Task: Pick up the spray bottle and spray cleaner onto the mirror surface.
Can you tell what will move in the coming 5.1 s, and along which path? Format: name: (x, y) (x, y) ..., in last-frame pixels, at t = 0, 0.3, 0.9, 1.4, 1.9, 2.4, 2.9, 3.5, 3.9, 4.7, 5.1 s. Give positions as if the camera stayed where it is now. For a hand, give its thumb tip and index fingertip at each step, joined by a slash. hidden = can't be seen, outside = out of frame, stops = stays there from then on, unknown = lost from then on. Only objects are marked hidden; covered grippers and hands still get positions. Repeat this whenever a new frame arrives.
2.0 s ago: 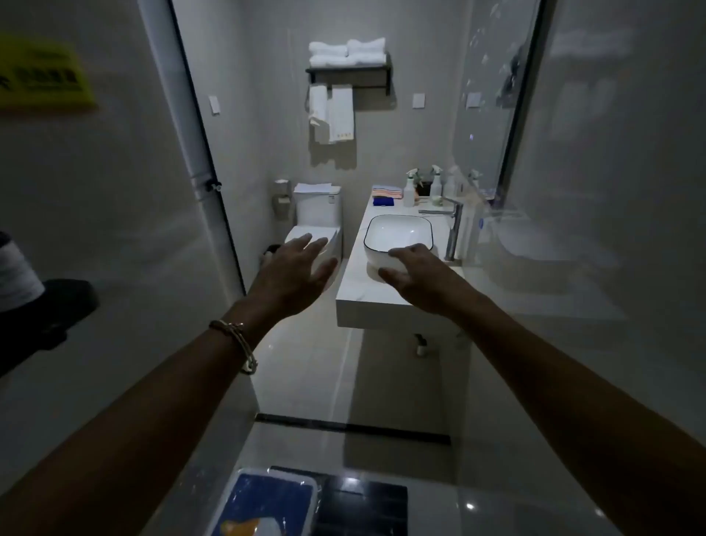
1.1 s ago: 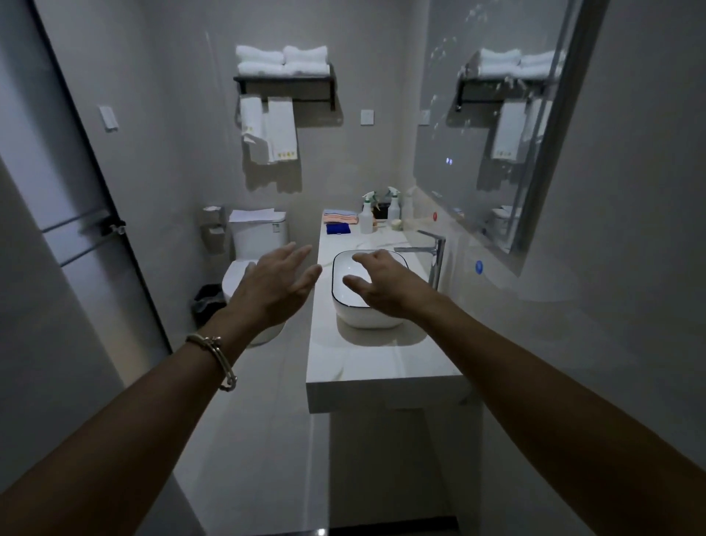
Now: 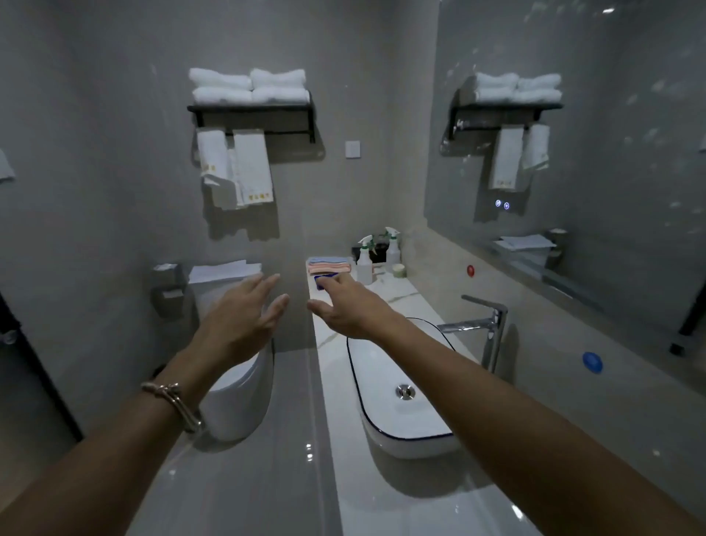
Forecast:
white spray bottle with green nozzle: (364, 264) (364, 264) (364, 264) (364, 264) (364, 264) (364, 264) (364, 264) (364, 264) (364, 264) (376, 227) (397, 176)
left hand: (285, 295)/(276, 269) (232, 266)/(229, 247) (239, 247)/(238, 233) (275, 226)/(274, 216) (317, 215)/(321, 208) (342, 211)/(351, 205) (355, 216)/(363, 212) (352, 240)/(356, 240) (355, 255)/(358, 254) (373, 222)/(379, 219) (393, 173)/(396, 168)
right hand: (307, 300)/(316, 278) (261, 281)/(275, 263) (246, 252)/(258, 238) (281, 233)/(291, 226) (323, 225)/(334, 220) (346, 222)/(362, 219) (360, 222)/(374, 220) (357, 244)/(367, 244) (359, 249)/(369, 251) (373, 205)/(373, 211) (385, 143)/(390, 151)

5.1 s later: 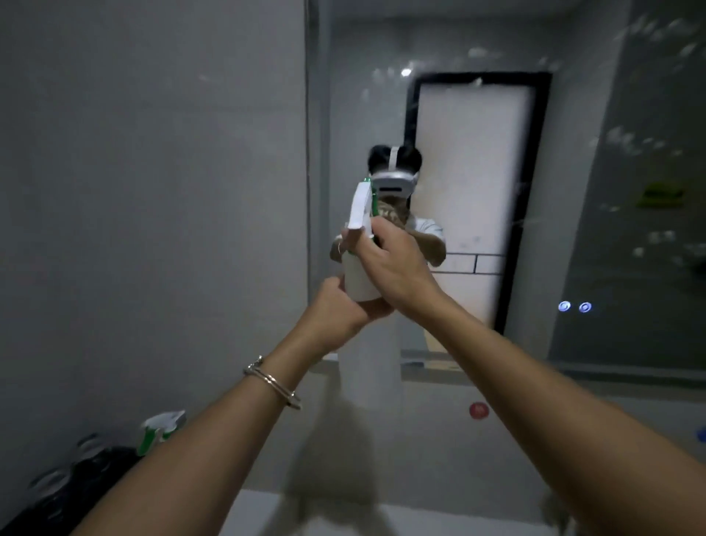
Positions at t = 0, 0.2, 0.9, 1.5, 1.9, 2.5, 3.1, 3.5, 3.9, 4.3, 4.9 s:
white spray bottle with green nozzle: (366, 309) (406, 259) (391, 201) (396, 226) (408, 222) (423, 206) (657, 233) outside outside outside outside
left hand: (389, 307)/(383, 291) (439, 242)/(425, 227) (439, 237)/(392, 165) (399, 200)/(365, 145) (382, 208)/(310, 115) (415, 215)/(358, 116) (686, 253)/(568, 135) outside/(627, 122) outside/(659, 129) (695, 182)/(642, 128) outside
right hand: (344, 222)/(351, 246) (390, 165)/(404, 172) (371, 85)/(372, 78) (376, 108)/(382, 123) (373, 101)/(383, 123) (391, 97)/(399, 111) (656, 125)/(649, 140) outside outside outside outside

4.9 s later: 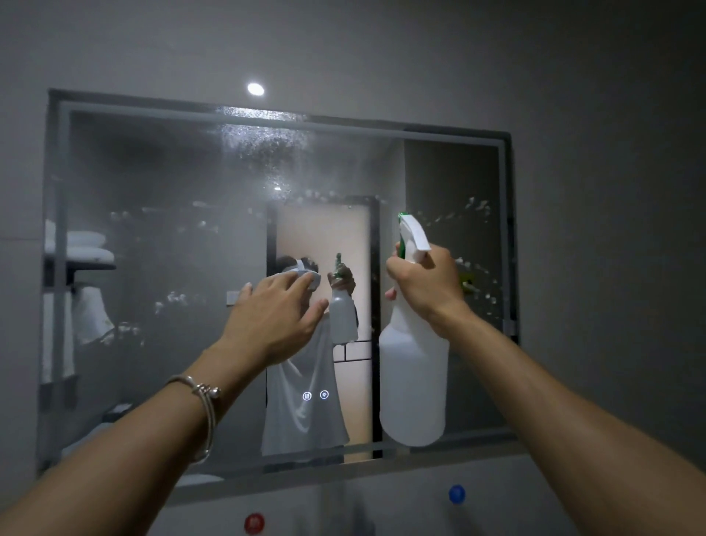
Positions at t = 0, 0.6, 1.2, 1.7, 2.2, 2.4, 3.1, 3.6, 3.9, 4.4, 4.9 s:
white spray bottle with green nozzle: (414, 337) (498, 334) (554, 339) (596, 339) (593, 381) (578, 414) (569, 458) (466, 441) (393, 444) (285, 456) (159, 479)
left hand: (326, 295)/(315, 273) (408, 294)/(388, 273) (449, 302)/(428, 275) (488, 307)/(462, 280) (477, 326)/(455, 296) (467, 351)/(446, 319) (447, 369)/(428, 332) (363, 359)/(350, 328) (305, 361)/(297, 329) (180, 378)/(178, 341) (27, 397)/(33, 352)
right hand: (389, 266)/(390, 270) (476, 264)/(478, 263) (531, 271)/(538, 271) (573, 272)/(569, 271) (563, 309)/(566, 312) (550, 331)/(549, 325) (527, 362)/(527, 358) (434, 361)/(436, 365) (364, 357)/(364, 359) (257, 370)/(258, 377) (129, 384)/(143, 389)

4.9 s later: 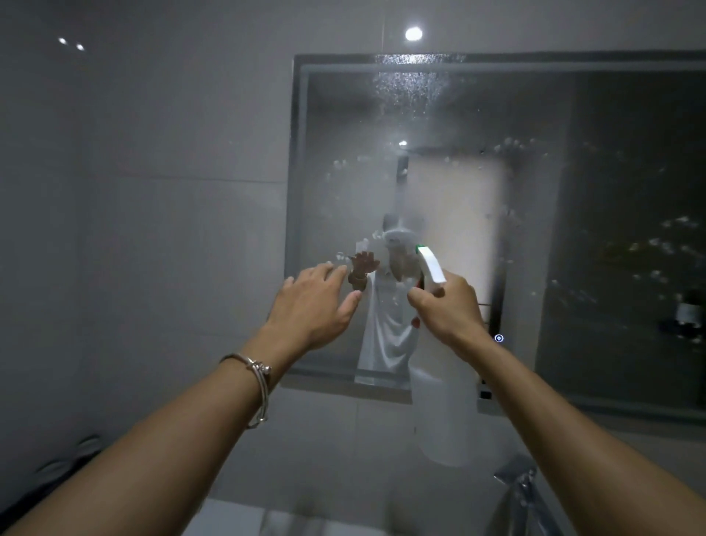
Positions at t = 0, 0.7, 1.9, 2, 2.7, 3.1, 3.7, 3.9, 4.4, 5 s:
white spray bottle with green nozzle: (440, 362) (365, 362) (331, 421) (331, 427) (355, 485) (367, 512) (413, 433) (426, 440) (457, 524) (529, 513)
left hand: (358, 288)/(345, 260) (296, 287)/(284, 260) (272, 338)/(261, 311) (272, 342)/(259, 314) (274, 353)/(269, 325) (285, 391)/(271, 354) (325, 371)/(312, 339) (341, 367)/(327, 335) (368, 389)/(356, 357) (424, 384)/(408, 353)
right hand: (414, 291)/(418, 297) (338, 291)/(342, 296) (301, 351)/(306, 355) (303, 356)/(308, 359) (324, 405)/(328, 410) (334, 426)/(334, 437) (387, 359)/(391, 364) (398, 365)/(404, 368) (417, 435)/(421, 443) (478, 414)/(488, 424)

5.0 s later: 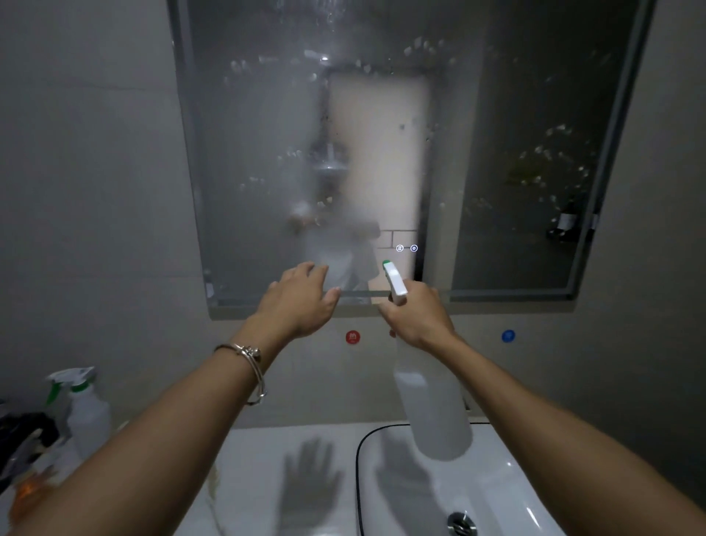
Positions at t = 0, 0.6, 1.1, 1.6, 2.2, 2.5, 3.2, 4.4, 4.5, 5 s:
white spray bottle with green nozzle: (424, 369) (478, 407) (502, 355) (550, 376) (605, 371) (630, 349) (680, 400) (542, 305) (514, 302) (347, 297)
left hand: (338, 284)/(324, 261) (398, 312)/(382, 286) (444, 286)/(424, 259) (490, 283)/(468, 259) (550, 296)/(524, 270) (573, 288)/(548, 259) (614, 302)/(587, 274) (492, 255)/(468, 233) (461, 254)/(438, 234) (287, 257)/(262, 232)
right hand: (385, 302)/(394, 310) (437, 347)/(444, 349) (482, 295)/(490, 299) (529, 311)/(531, 315) (595, 312)/(592, 311) (617, 287)/(615, 290) (650, 335)/(651, 340) (526, 254)/(526, 257) (501, 251)/(499, 253) (322, 241)/(322, 242)

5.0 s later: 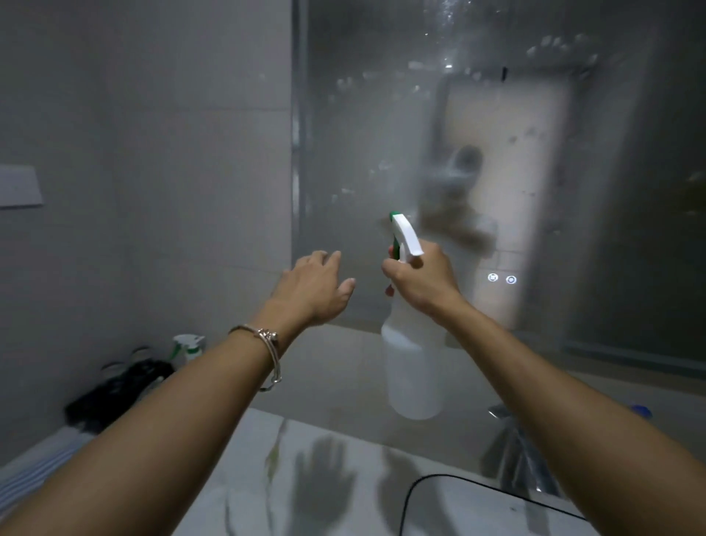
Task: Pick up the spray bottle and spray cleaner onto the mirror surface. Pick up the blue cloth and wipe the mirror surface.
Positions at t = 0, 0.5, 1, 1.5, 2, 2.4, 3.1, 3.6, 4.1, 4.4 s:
white spray bottle with green nozzle: (411, 326) (341, 338) (404, 343) (289, 414) (183, 419) (168, 414) (175, 417) stops
dark blue cloth: hidden hidden hidden (74, 514) (74, 514) (74, 514) (72, 502) (66, 502) (165, 470) (217, 454)
left hand: (352, 275)/(335, 246) (314, 292)/(307, 266) (370, 318)/(367, 290) (261, 383)/(259, 359) (154, 427)/(153, 410) (133, 435)/(132, 424) (72, 529)/(65, 513) outside (186, 521)/(187, 522) (241, 494)/(243, 503)
right hand: (389, 264)/(390, 265) (324, 283)/(329, 284) (390, 296)/(393, 295) (273, 380)/(275, 369) (171, 394)/(180, 385) (155, 394)/(170, 380) (118, 528)/(126, 526) (87, 529)/(90, 532) (212, 477)/(179, 504) (241, 471)/(228, 486)

